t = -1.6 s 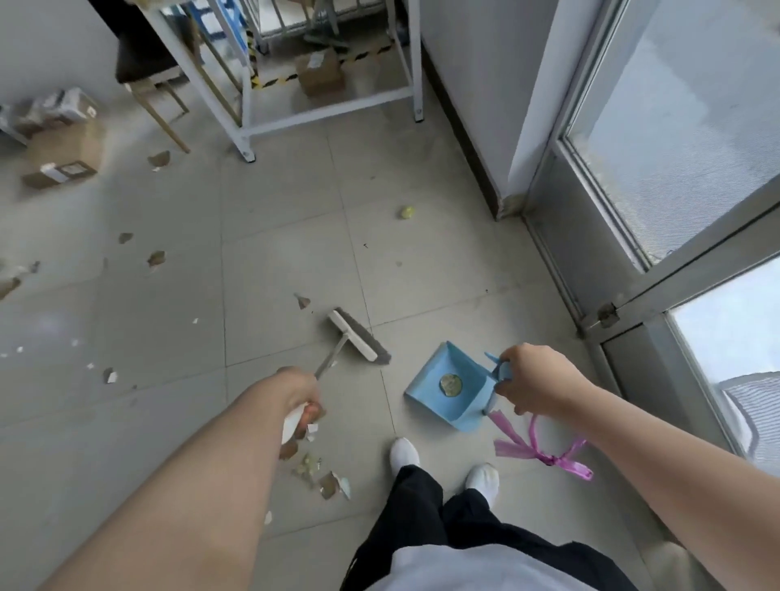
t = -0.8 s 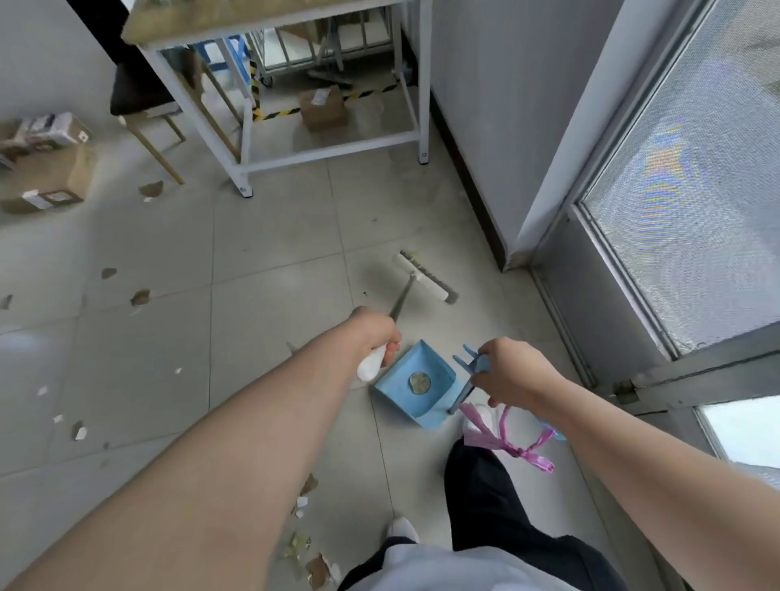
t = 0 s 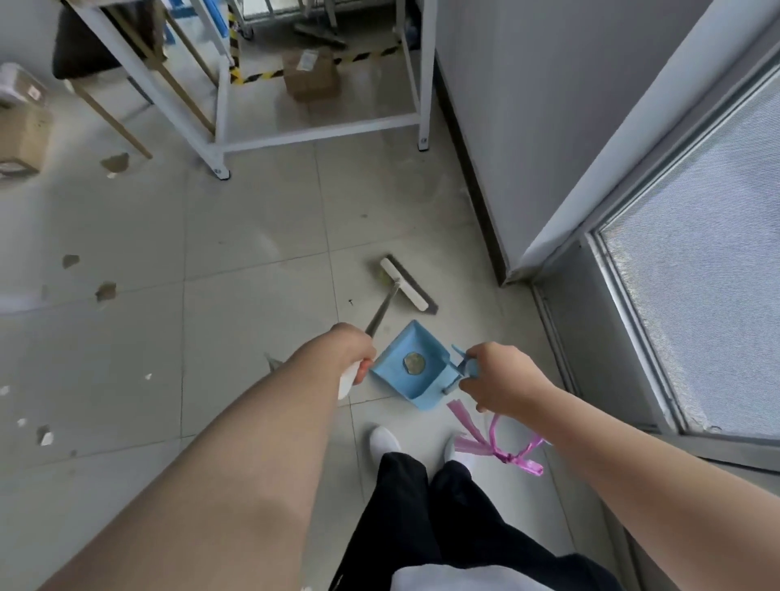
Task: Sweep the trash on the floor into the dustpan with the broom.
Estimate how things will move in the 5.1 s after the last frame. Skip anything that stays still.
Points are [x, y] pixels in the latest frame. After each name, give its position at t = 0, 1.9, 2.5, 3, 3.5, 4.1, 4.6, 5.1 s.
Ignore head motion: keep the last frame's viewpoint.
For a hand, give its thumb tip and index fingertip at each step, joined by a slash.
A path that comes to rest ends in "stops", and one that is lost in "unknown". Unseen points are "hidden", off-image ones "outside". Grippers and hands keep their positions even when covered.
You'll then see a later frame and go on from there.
white broom with grey bristles: [397, 288] [217, 230] [86, 344] outside outside [7, 513] outside [180, 403]
blue dustpan with pink ribbon: [418, 364] [290, 227] [239, 304] [213, 413] [137, 502] [91, 364] [105, 293] [174, 281]
pile of cardboard and paper scraps: [279, 496] [279, 496] [279, 496] [279, 496] [279, 496] [72, 429] [171, 430] [171, 430]
left hand: [364, 357]/[369, 357] [223, 300]/[229, 295] [203, 442]/[187, 434] outside outside [45, 457]/[22, 456] [42, 414]/[18, 410] [178, 391]/[172, 394]
right hand: [467, 378]/[467, 372] [318, 206]/[320, 208] [241, 272]/[234, 266] [194, 347]/[192, 347] [114, 421]/[117, 421] [79, 310]/[87, 311] [89, 254]/[93, 263] [142, 234]/[142, 244]

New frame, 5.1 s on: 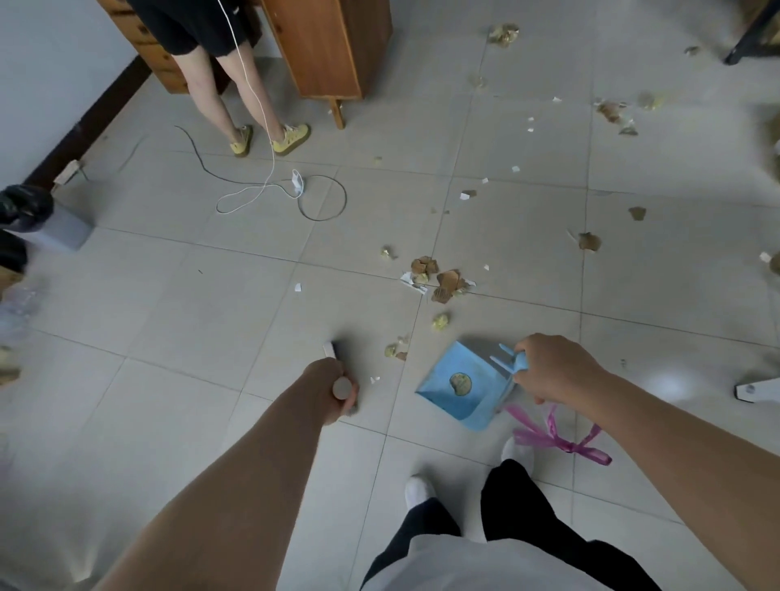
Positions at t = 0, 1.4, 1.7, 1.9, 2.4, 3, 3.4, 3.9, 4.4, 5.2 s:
white broom with grey bristles: [338, 368] hidden [271, 254] [246, 240] [318, 194] [457, 163] [449, 192] [548, 189] [548, 149] [603, 259]
blue dustpan with pink ribbon: [463, 384] [451, 309] [359, 266] [328, 240] [362, 210] [502, 228] [567, 265] [580, 260] [553, 251] [524, 312]
yellow-green crumpled paper ball: [440, 322] [440, 322] [440, 322] [440, 322] [440, 322] [440, 322] [440, 322] [471, 300] [527, 260] [568, 141]
pile of cardboard and paper scraps: [435, 279] [435, 279] [435, 279] [435, 279] [435, 279] [480, 189] [518, 199] [556, 185] [549, 144] [519, 165]
right hand: [524, 371]/[520, 361] [498, 279]/[498, 275] [406, 249]/[407, 247] [374, 231]/[377, 230] [419, 208]/[415, 209] [571, 225]/[568, 223] [621, 259]/[618, 260] [631, 268]/[629, 271] [623, 278]/[609, 280] [567, 358]/[562, 358]

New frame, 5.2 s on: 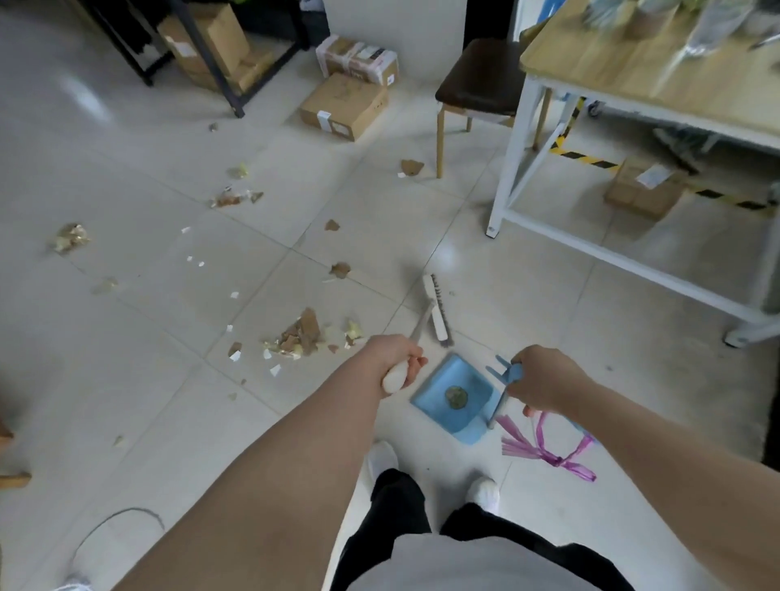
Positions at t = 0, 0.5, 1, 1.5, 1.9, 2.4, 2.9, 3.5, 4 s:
white broom with grey bristles: [433, 308] [310, 328] [240, 275] [336, 195] [306, 200] [262, 146] [295, 109] [349, 40] [399, 43]
blue dustpan with pink ribbon: [457, 397] [378, 376] [305, 324] [352, 264] [361, 235] [331, 188] [327, 137] [360, 96] [400, 80]
pile of cardboard and paper scraps: [296, 336] [269, 324] [259, 294] [273, 299] [273, 299] [273, 299] [273, 299] [273, 299] hidden
large brown cardboard scrap: [412, 167] [412, 167] [412, 167] [412, 167] [412, 167] [412, 167] [412, 167] [412, 167] [394, 46]
small brown cardboard scrap: [331, 225] [331, 225] [331, 225] [331, 225] [331, 225] [331, 225] [282, 116] hidden hidden
left hand: [416, 357]/[418, 361] [264, 360]/[263, 361] [228, 305]/[222, 303] [320, 234]/[319, 234] [297, 233]/[296, 231] [273, 176]/[269, 174] [284, 138]/[281, 134] [334, 61]/[332, 54] [389, 65]/[389, 63]
right hand: [522, 382]/[516, 384] [425, 348]/[427, 353] [368, 314]/[366, 316] [399, 252]/[398, 259] [406, 221]/[404, 228] [374, 173]/[373, 175] [362, 130]/[362, 137] [399, 82]/[398, 89] [430, 76]/[430, 80]

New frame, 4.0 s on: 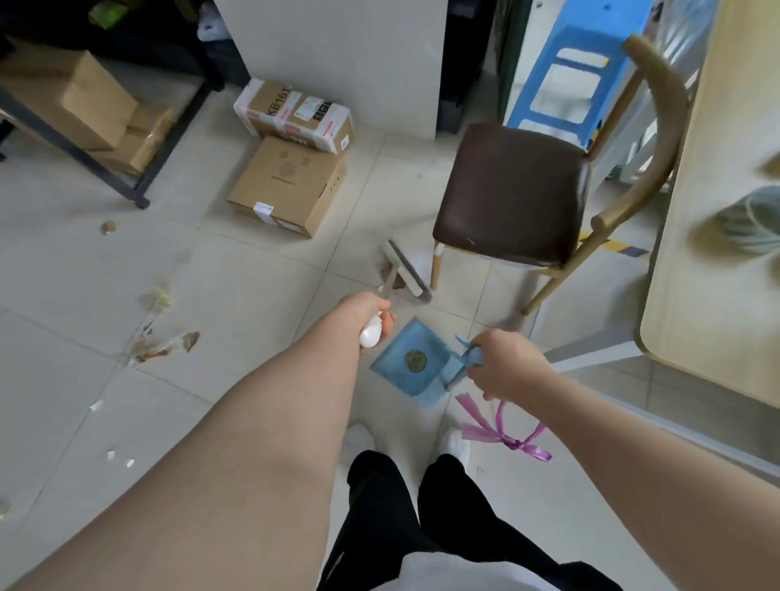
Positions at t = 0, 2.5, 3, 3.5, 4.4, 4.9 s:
white broom with grey bristles: [400, 269] outside outside outside outside outside
blue dustpan with pink ribbon: [418, 361] outside outside [32, 424] [5, 414] outside
yellow-green crumpled paper ball: hidden hidden outside outside [71, 492] [105, 498]
pile of cardboard and paper scraps: hidden outside outside outside outside [79, 522]
large brown cardboard scrap: [392, 277] [82, 523] stops
left hand: [388, 308]/[388, 315] outside outside outside outside outside
right hand: [477, 365]/[473, 362] [4, 516]/[10, 509] outside [13, 384]/[19, 377] outside outside

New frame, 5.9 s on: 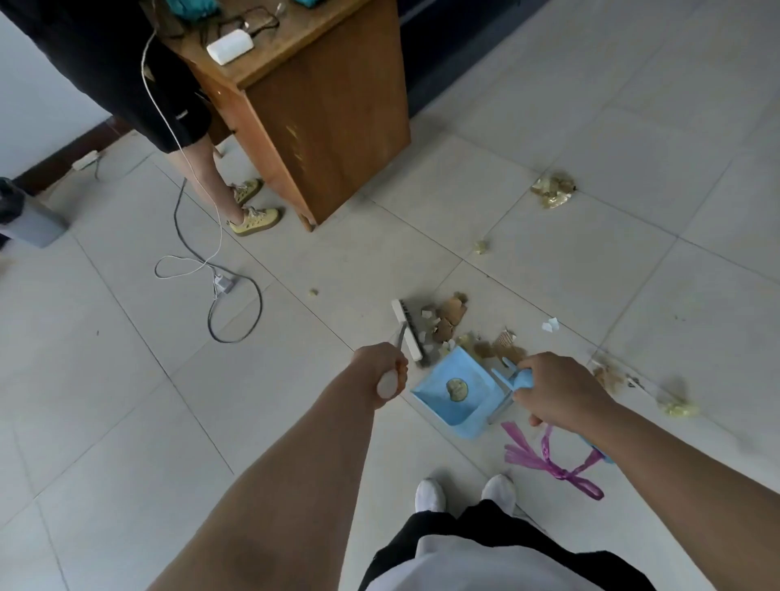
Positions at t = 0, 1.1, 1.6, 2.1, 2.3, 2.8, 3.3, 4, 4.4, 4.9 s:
white broom with grey bristles: [406, 330] hidden hidden [403, 381] [450, 371] [662, 488] [654, 511] [455, 457] [404, 392] [569, 434]
blue dustpan with pink ribbon: [458, 390] [348, 257] [435, 314] [523, 479] [531, 526] [558, 581] outside [436, 531] [371, 479] [492, 473]
pile of cardboard and paper scraps: [457, 327] [390, 250] [429, 305] [476, 371] [487, 382] [512, 390] [512, 390] [512, 390] [439, 344] [553, 333]
brown and white paper scraps: [606, 375] [606, 375] [606, 375] [606, 375] [606, 375] [606, 375] [666, 458] [577, 327] stops
right hand: [519, 389]/[518, 381] [414, 277]/[411, 273] [506, 355]/[499, 353] [586, 542]/[588, 531] [598, 590]/outside outside outside [457, 589]/[472, 585] [409, 552]/[413, 538] [540, 567]/[536, 554]

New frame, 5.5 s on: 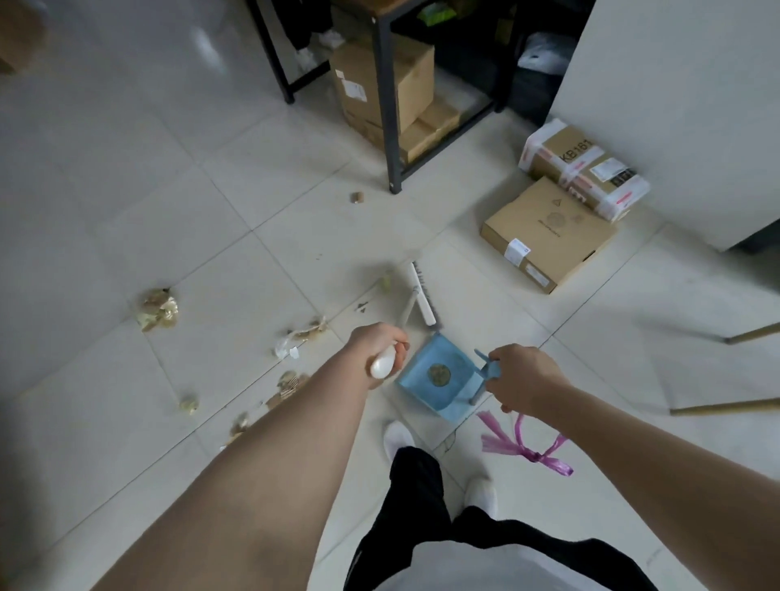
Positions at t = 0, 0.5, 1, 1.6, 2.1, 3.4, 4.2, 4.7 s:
white broom with grey bristles: [418, 295] [321, 271] [311, 237] [368, 101] [313, 100] [229, 78] [148, 85] [117, 105]
blue dustpan with pink ribbon: [440, 375] [379, 312] [403, 242] [388, 168] [348, 143] [298, 114] [198, 93] [178, 100]
yellow-green crumpled paper ball: [388, 281] [313, 273] hidden hidden hidden hidden hidden hidden
left hand: [403, 341]/[405, 341] [304, 296]/[309, 298] [308, 247]/[304, 244] [356, 135]/[354, 129] [304, 122]/[304, 119] [230, 104]/[229, 101] [160, 111]/[158, 107] [128, 122]/[126, 117]
right hand: [498, 379]/[489, 373] [441, 298]/[433, 301] [451, 222]/[445, 225] [437, 156]/[434, 158] [398, 134]/[395, 138] [324, 83]/[323, 85] [225, 71]/[227, 75] [187, 71]/[187, 76]

